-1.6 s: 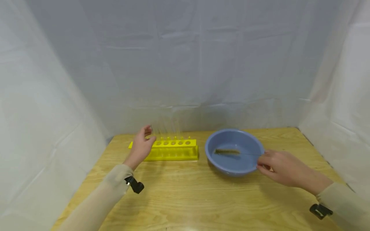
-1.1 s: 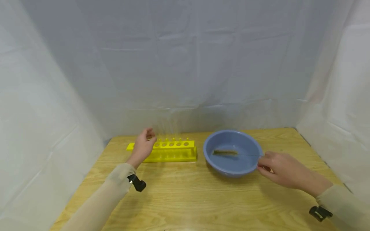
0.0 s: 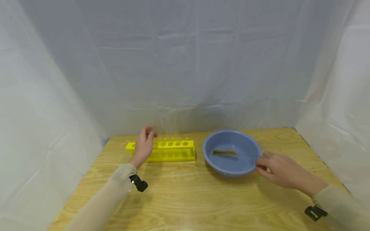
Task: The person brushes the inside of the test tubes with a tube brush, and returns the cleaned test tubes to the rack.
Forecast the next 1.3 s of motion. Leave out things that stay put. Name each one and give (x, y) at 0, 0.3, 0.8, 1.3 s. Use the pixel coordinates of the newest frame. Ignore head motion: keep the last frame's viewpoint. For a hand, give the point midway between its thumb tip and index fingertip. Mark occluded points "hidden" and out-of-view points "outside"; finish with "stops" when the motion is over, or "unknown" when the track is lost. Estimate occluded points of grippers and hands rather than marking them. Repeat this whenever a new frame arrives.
clear glass test tube: (149, 129) (146, 124) (142, 118) (151, 126)
left hand: (150, 128) (147, 122) (141, 114) (152, 120)

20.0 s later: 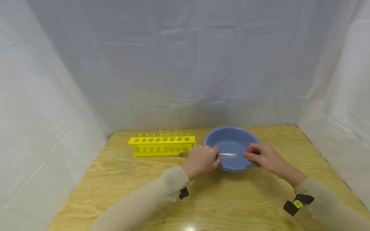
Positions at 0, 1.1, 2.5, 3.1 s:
wire-handled tube brush: (212, 155) (213, 152) (219, 153) (232, 147)
clear glass test tube: (207, 155) (209, 153) (211, 153) (195, 152)
left hand: (211, 155) (211, 153) (212, 154) (197, 152)
right hand: (240, 156) (242, 150) (251, 152) (264, 146)

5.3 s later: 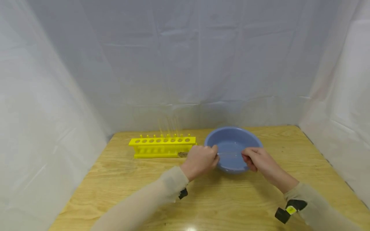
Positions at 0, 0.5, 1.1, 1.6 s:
right hand: (237, 154) (240, 155) (245, 156) unknown

